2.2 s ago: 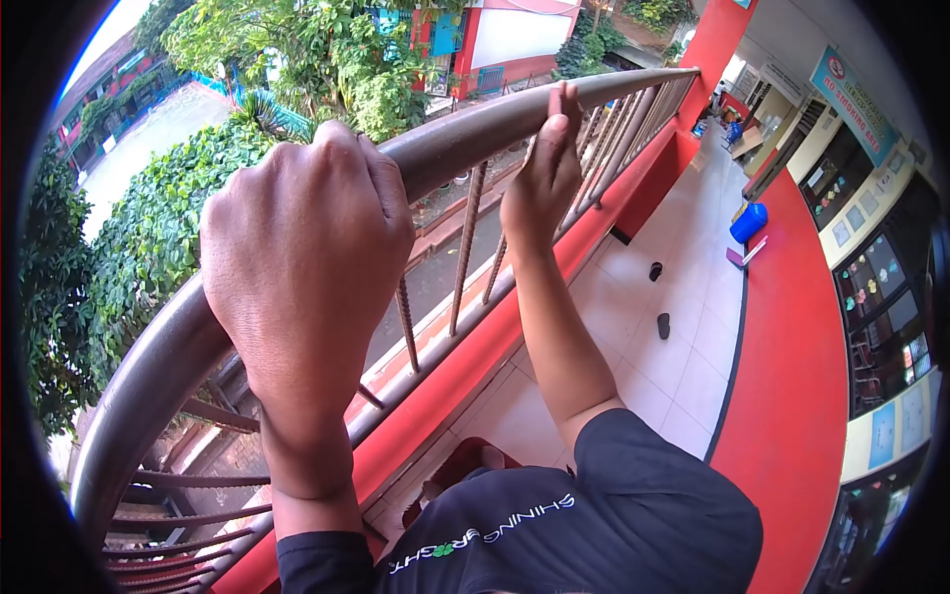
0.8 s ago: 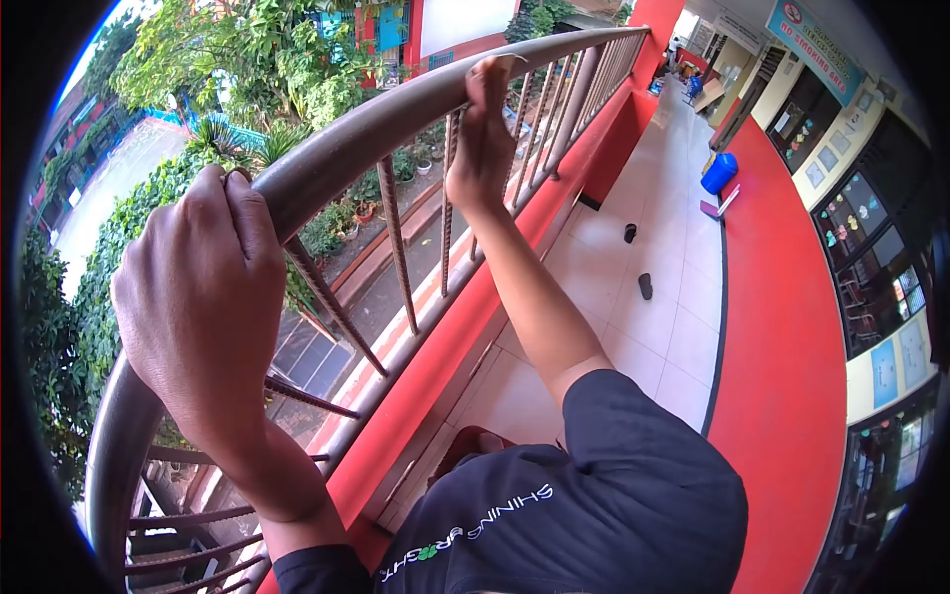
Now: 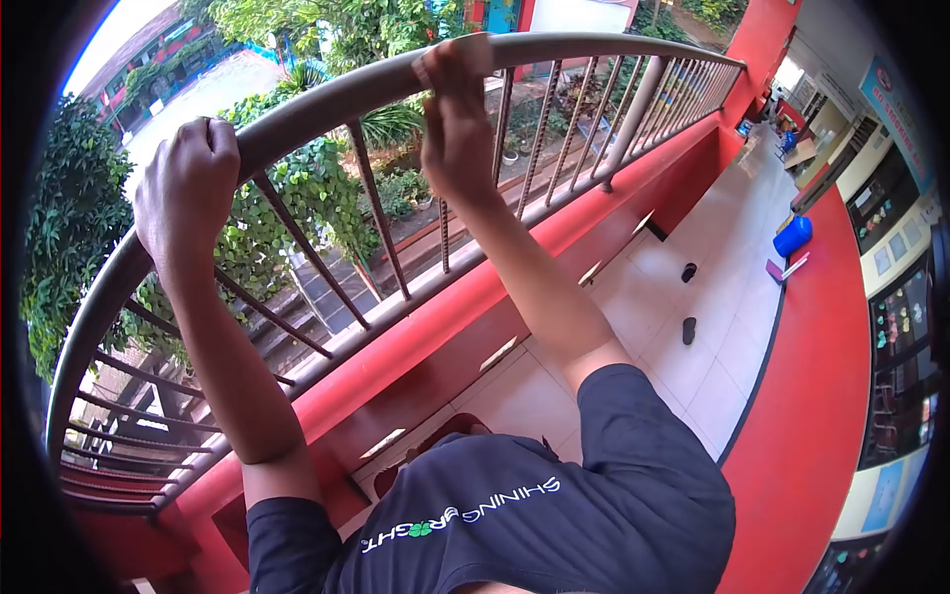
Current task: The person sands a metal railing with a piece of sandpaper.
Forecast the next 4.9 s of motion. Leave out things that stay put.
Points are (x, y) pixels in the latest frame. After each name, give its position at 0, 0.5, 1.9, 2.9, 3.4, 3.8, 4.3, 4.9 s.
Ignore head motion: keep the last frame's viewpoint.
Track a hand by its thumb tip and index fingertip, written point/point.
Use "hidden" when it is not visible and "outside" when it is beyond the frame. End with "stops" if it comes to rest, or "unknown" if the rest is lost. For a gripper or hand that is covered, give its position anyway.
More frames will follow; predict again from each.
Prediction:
reddish-brown sandpaper sheet: (463, 56) (522, 60) (267, 101) (346, 62) (474, 41) (409, 53) (257, 103) (280, 97)
left hand: (213, 121)/(203, 141) (213, 122)/(204, 137) (154, 191)/(166, 193) (162, 174)/(160, 180) (168, 185)/(165, 198) (162, 191)/(158, 219) (154, 200)/(157, 221) (160, 201)/(161, 216)
right hand: (438, 92)/(442, 53) (491, 69)/(501, 39) (274, 98)/(264, 101) (347, 54)/(342, 74) (454, 45)/(476, 53) (399, 51)/(422, 62) (248, 83)/(263, 117) (265, 86)/(295, 106)

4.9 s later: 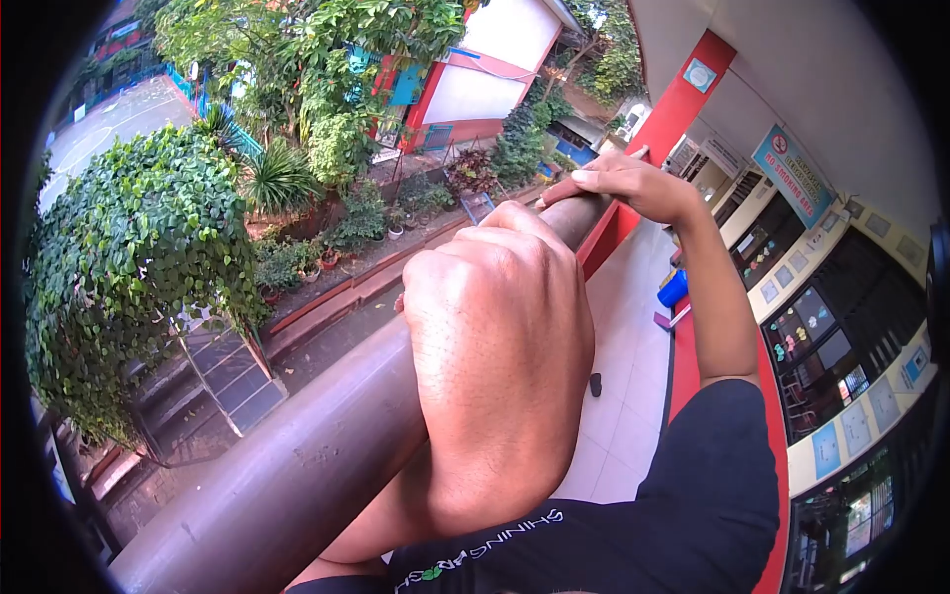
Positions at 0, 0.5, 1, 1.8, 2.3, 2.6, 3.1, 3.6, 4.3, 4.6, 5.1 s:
reddish-brown sandpaper sheet: (561, 190) (581, 178) (583, 195) (604, 177) (594, 200) (592, 189) (553, 193) (585, 192) (536, 214) (589, 212) (623, 218)
left hand: (508, 257)/(496, 280) (511, 256)/(493, 274) (517, 254)/(503, 284) (518, 254)/(499, 288) (528, 246)/(504, 293) (524, 242)/(500, 290) (532, 250)/(510, 292) (535, 241)/(502, 280) (523, 273)/(430, 316) (523, 280)/(425, 327) (525, 276)/(432, 318)
right hand: (576, 180)/(548, 199) (580, 172)/(569, 182) (608, 204)/(567, 189) (617, 177)/(596, 171) (614, 212)/(579, 189) (616, 192)/(580, 179) (572, 190)/(542, 206) (605, 202)/(575, 184) (593, 215)/(552, 193) (603, 230)/(571, 197) (627, 232)/(611, 196)

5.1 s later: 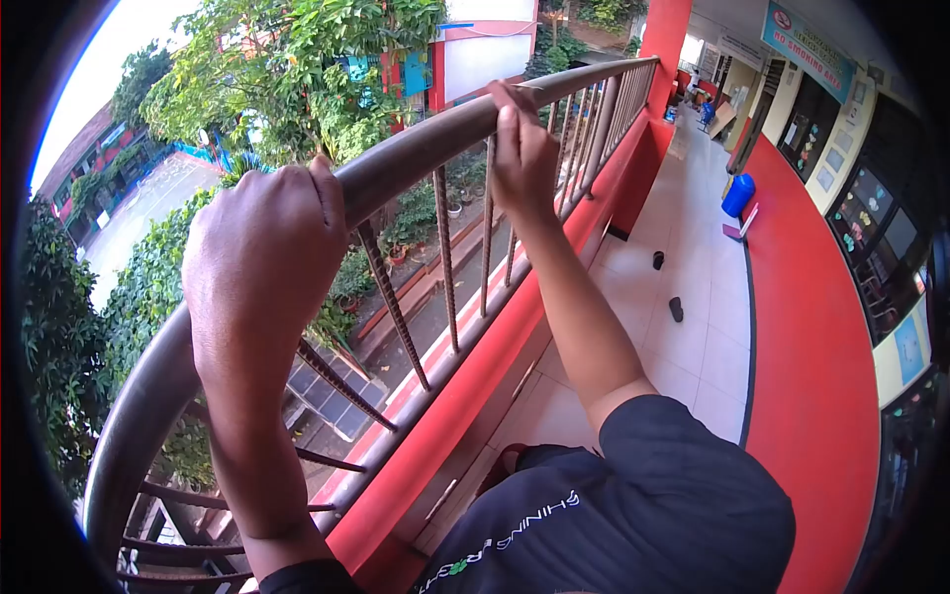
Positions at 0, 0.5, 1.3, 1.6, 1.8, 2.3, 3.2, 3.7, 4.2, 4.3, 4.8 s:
reddish-brown sandpaper sheet: (512, 97) (454, 115) (419, 125) (388, 129) (435, 101) (481, 114) (518, 115) (566, 89) (535, 109) (522, 106) (561, 92)
left hand: (319, 165)/(297, 219) (314, 152)/(287, 207) (313, 158)/(284, 205) (307, 152)/(283, 202) (309, 153)/(285, 208) (305, 158)/(271, 198) (295, 164)/(263, 186) (300, 161)/(265, 190) (293, 167)/(263, 192) (293, 165)/(263, 192) (271, 194)/(245, 198)
right hand: (516, 106)/(497, 84) (434, 157)/(418, 124) (464, 108)/(436, 100) (410, 121)/(397, 144) (434, 97)/(438, 129) (455, 172)/(441, 131) (497, 143)/(494, 107) (569, 83)/(570, 71) (504, 143)/(504, 105) (498, 149)/(493, 112) (545, 115)/(542, 87)

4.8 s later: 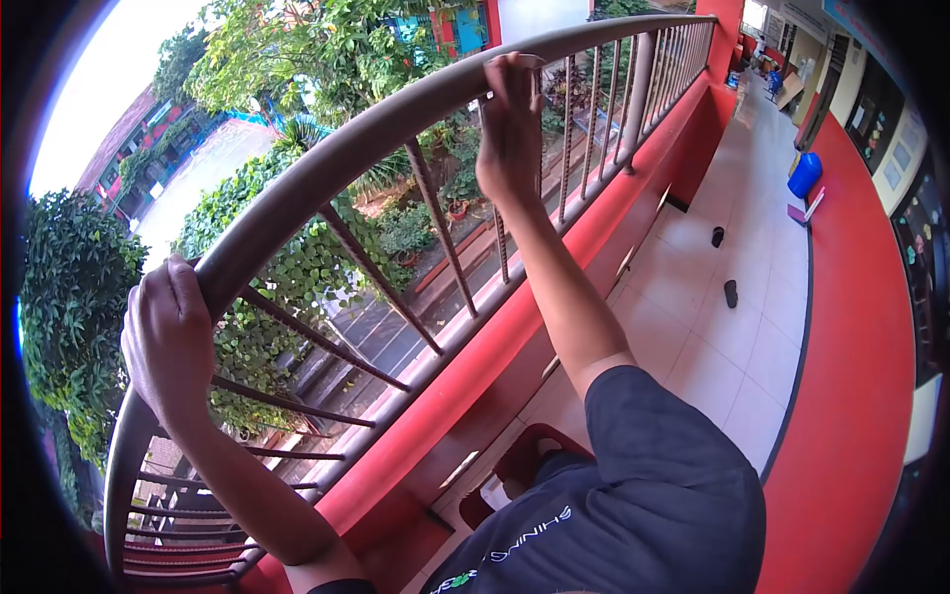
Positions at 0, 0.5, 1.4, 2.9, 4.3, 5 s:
reddish-brown sandpaper sheet: (514, 65) (528, 54) (447, 137) (528, 339) (406, 217) (383, 208)
left hand: (177, 276)/(171, 272) (168, 275)/(156, 278) (255, 102)/(260, 101) (542, 343)/(534, 337) (461, 223)/(432, 195) (455, 189)/(379, 182)
right hand: (491, 100)/(486, 62) (505, 100)/(492, 69) (461, 184)/(424, 164) (548, 343)/(541, 339) (546, 78)/(526, 83) (557, 77)/(524, 87)

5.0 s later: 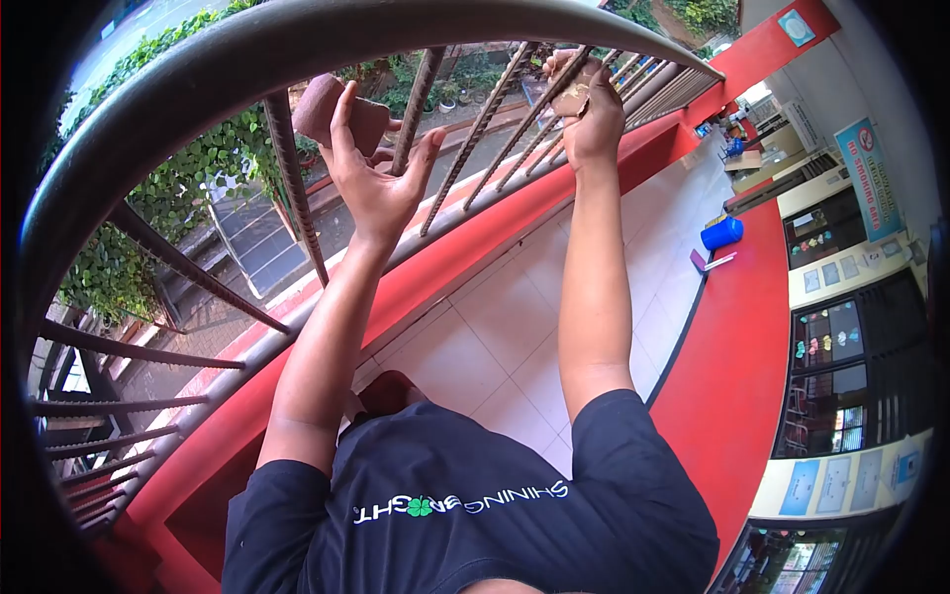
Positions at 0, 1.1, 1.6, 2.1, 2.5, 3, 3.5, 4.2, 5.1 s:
reddish-brown sandpaper sheet: (338, 116) (338, 118) (334, 119) (339, 117) (344, 119) (335, 125) (336, 119) (354, 185) (479, 49)
small torn sandpaper piece: (572, 101) (575, 72) (544, 123) (512, 166) (494, 178) (507, 171) (531, 144) (573, 68) (535, 109)
left hand: (440, 128)/(349, 81) (400, 148)/(363, 92) (399, 144)/(357, 89) (400, 139)/(361, 89) (407, 130)/(370, 90) (404, 133)/(360, 93) (399, 145)/(357, 90) (439, 175)/(373, 131) (494, 88)/(501, 39)
right hand: (608, 66)/(564, 54) (659, 52)/(578, 58) (582, 108)/(540, 85) (517, 146)/(497, 149) (496, 170)/(479, 161) (513, 160)/(495, 174) (540, 138)/(524, 134) (568, 69)/(584, 66) (522, 94)/(510, 105)

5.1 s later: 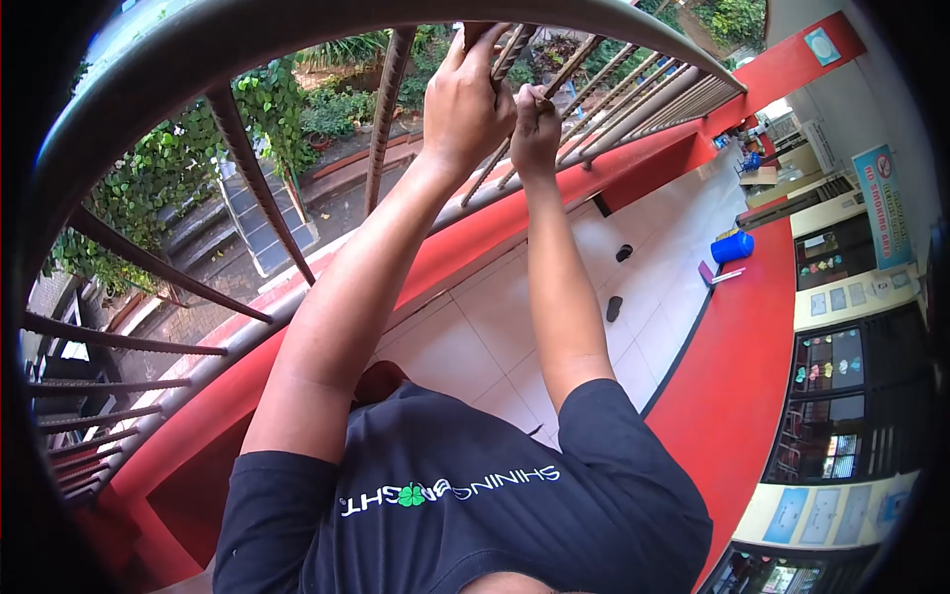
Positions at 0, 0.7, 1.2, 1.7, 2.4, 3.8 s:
right hand: (526, 87)/(514, 98) (540, 62)/(527, 86) (519, 78)/(509, 103) (534, 39)/(561, 77) (532, 67)/(571, 95) (526, 68)/(547, 89)

